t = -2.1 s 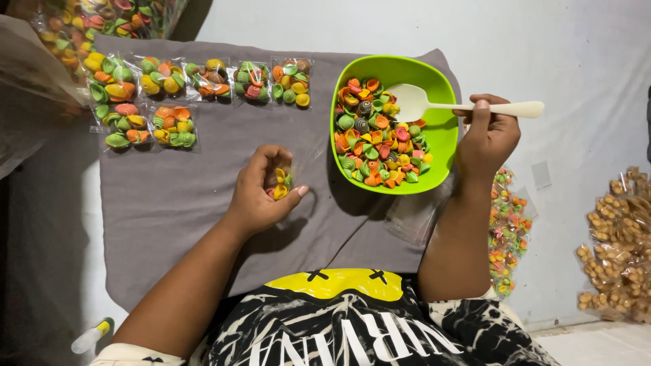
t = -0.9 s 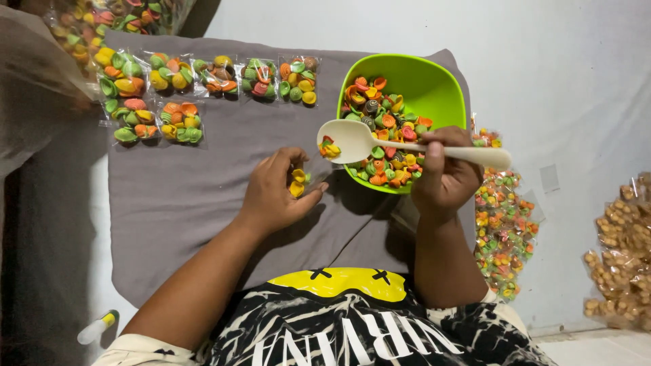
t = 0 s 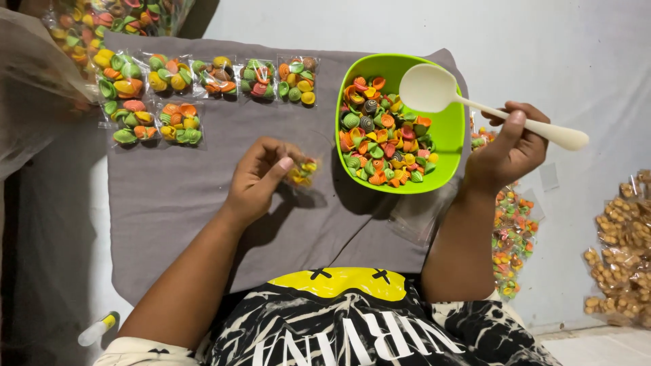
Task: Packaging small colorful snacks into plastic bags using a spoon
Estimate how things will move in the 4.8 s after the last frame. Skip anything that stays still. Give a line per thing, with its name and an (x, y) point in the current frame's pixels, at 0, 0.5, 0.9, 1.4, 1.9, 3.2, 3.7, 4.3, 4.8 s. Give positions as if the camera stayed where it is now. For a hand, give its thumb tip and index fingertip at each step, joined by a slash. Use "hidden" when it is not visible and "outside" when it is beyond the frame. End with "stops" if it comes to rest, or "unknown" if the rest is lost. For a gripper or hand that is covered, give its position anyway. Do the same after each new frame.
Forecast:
white plastic spoon: (478, 106) (445, 100) (460, 110) (463, 109) (462, 115) (441, 121) (460, 111) stops
small clear bag of colorful snacks: (301, 172) (302, 167) (298, 156) (303, 166) (313, 179) (270, 159) (281, 161) (269, 138) (274, 150)
left hand: (286, 160)/(283, 160) (298, 172)/(297, 149) (291, 159)/(302, 141) (304, 178)/(312, 150) (314, 192)/(322, 168) (267, 144)/(283, 123) (301, 172)/(302, 142) (283, 158)/(283, 129) (285, 159)/(290, 140)
right hand: (520, 116)/(506, 108) (469, 115)/(464, 105) (487, 115)/(477, 113) (496, 106)/(485, 106) (500, 111)/(486, 110) (480, 135)/(473, 127) (500, 121)/(487, 116) (499, 119)/(487, 114) (501, 112)/(488, 111)

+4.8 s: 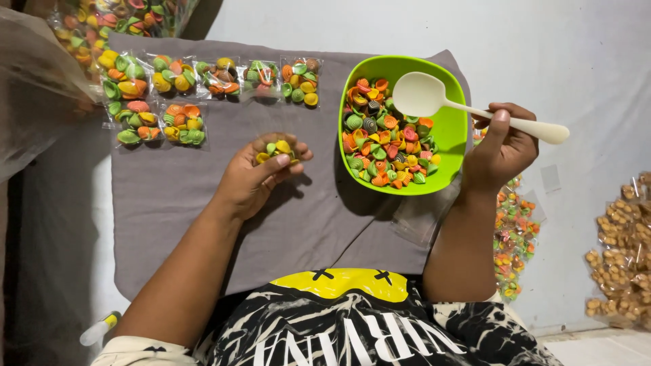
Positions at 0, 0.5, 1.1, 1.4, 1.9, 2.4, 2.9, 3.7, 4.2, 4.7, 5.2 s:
white plastic spoon: (467, 109) (452, 117) (465, 115) (448, 128) (402, 147) (466, 118) (466, 112) (457, 107) (467, 112) (466, 117) (418, 139)
small clear bag of colorful snacks: (277, 150) (294, 162) (298, 170) (303, 177) (309, 178) (277, 154) (289, 152) (299, 168) (298, 167) (305, 175) (310, 182)
left hand: (288, 159)/(292, 140) (309, 179)/(311, 159) (312, 188)/(317, 170) (318, 196)/(324, 174) (318, 201)/(325, 173) (299, 180)/(299, 152) (304, 174)/(310, 142) (314, 187)/(325, 162) (313, 186)/(323, 161) (319, 193)/(325, 171) (322, 202)/(330, 176)
right hand: (503, 112)/(490, 112) (487, 109)/(476, 111) (499, 114)/(492, 111) (489, 121)/(475, 120) (435, 149)/(425, 143) (509, 128)/(497, 121) (505, 117)/(492, 111) (488, 110)/(475, 106) (499, 107)/(487, 106) (507, 115)/(493, 115) (460, 135)/(448, 131)

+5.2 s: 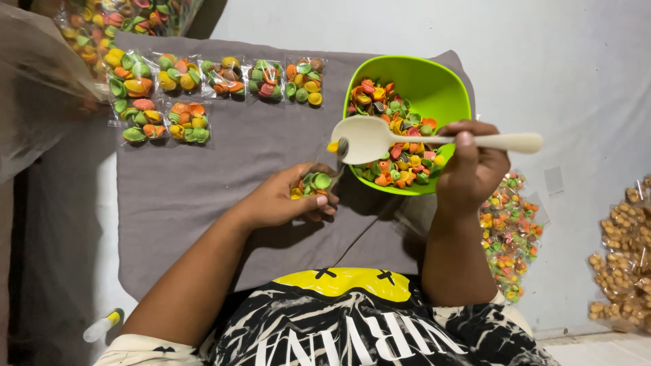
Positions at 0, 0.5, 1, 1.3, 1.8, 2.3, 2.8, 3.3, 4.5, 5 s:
white plastic spoon: (422, 139) (487, 112) (482, 107) (464, 110) (476, 110) (479, 114) (409, 143) (486, 113) (441, 138) (441, 138)
small clear bag of colorful snacks: (313, 181) (280, 168) (292, 166) (297, 171) (300, 172) (308, 180) (311, 182) (292, 165) (291, 176) (303, 218)
left hand: (325, 201)/(333, 176) (301, 192)/(317, 165) (310, 185)/(317, 163) (315, 192)/(322, 167) (317, 192)/(322, 166) (324, 199)/(327, 173) (328, 205)/(332, 177) (313, 183)/(312, 158) (301, 168)/(314, 160) (325, 225)/(332, 219)
right hand: (464, 135)/(452, 132) (527, 115)/(513, 112) (517, 110)/(503, 107) (492, 115)/(479, 110) (513, 109)/(500, 105) (518, 115)/(503, 112) (451, 140)/(440, 135) (522, 113)/(508, 109) (497, 156)/(508, 148) (311, 218)/(311, 171)

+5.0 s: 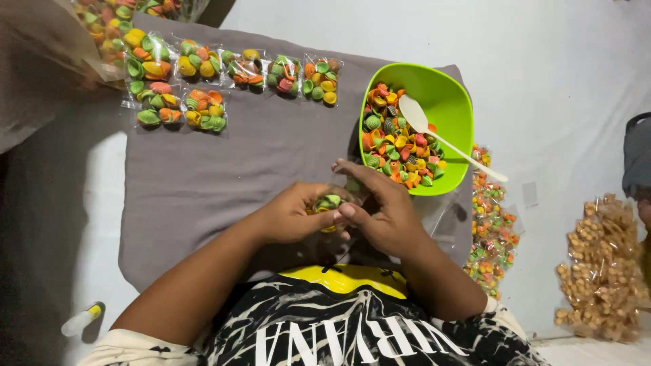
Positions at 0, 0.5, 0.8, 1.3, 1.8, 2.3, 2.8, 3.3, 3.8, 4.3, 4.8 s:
small clear bag of colorful snacks: (328, 208) (326, 213) (329, 210) (329, 202) (332, 201) (339, 210) (343, 201) (328, 192) (323, 172) (265, 133) (251, 118)
left hand: (346, 216)/(352, 212) (342, 198)/(334, 220) (334, 192)/(327, 213) (326, 183)/(322, 202) (324, 172)/(330, 179) (327, 182)/(336, 183) (343, 201)/(346, 191) (333, 179)/(335, 174) (322, 168)/(316, 153) (267, 138)/(264, 129) (254, 121)/(251, 121)
right hand: (339, 207)/(340, 163) (341, 187)/(317, 180) (340, 187)/(317, 178) (342, 183)/(320, 173) (351, 183)/(339, 177) (359, 188)/(350, 180) (357, 184)/(347, 177) (345, 190)/(331, 190) (341, 174)/(325, 172) (335, 198)/(327, 185) (325, 210)/(321, 201)

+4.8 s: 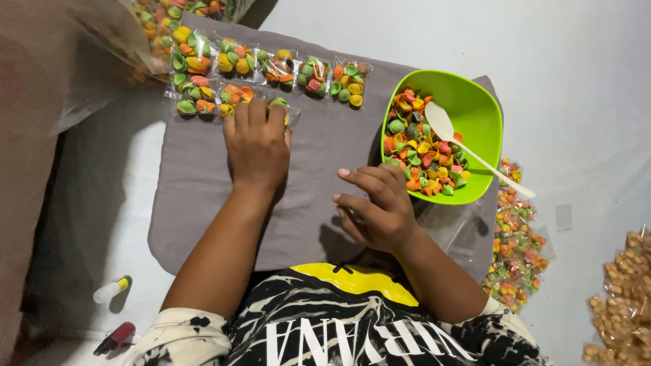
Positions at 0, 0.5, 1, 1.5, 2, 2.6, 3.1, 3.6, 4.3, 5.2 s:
small empty clear plastic bag: hidden hidden hidden hidden hidden hidden (442, 225) (415, 232) (360, 215) (366, 216)
left hand: (279, 117)/(277, 117) (325, 152)/(297, 120) (330, 160)/(302, 124) (347, 163)/(339, 154) (346, 164)/(339, 154) (351, 166)/(344, 154) (353, 170)/(345, 157) (366, 236)/(378, 202) (364, 206)/(365, 205) (362, 204)/(352, 205)
right hand: (339, 207)/(336, 198) (351, 218)/(350, 210) (465, 237)/(463, 226) (467, 230)/(487, 206) (465, 221)/(481, 211) (469, 222)/(481, 208) (457, 236)/(458, 224) (424, 228)/(414, 236) (380, 205)/(382, 187) (375, 212)/(375, 201)

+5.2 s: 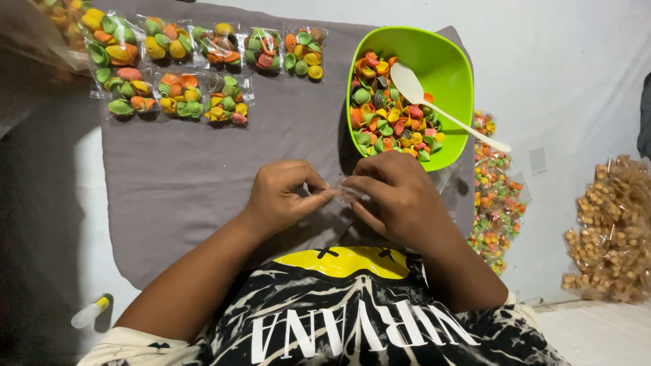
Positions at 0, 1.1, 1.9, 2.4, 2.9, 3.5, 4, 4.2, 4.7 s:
white plastic spoon: (445, 115) (445, 115) (445, 115) (445, 115) (445, 115) (445, 115) (445, 115) (445, 115) (460, 101)
small empty clear plastic bag: (340, 201) (325, 196) (324, 194) (342, 177) (336, 191) (339, 188) (337, 190) (336, 187) (330, 179)
left hand: (334, 189)/(325, 191) (322, 183)/(323, 161) (340, 219)/(321, 152) (310, 168)/(305, 145) (331, 186)/(330, 162) (336, 198)/(328, 168) (338, 198)/(326, 174) (339, 198)/(323, 173) (337, 195)/(319, 168)
right hand: (348, 197)/(346, 185) (330, 211)/(307, 200) (339, 209)/(343, 181) (357, 195)/(363, 169) (350, 196)/(331, 186) (356, 216)/(331, 202) (371, 216)/(349, 186) (450, 153)/(467, 109) (503, 113)/(505, 102)

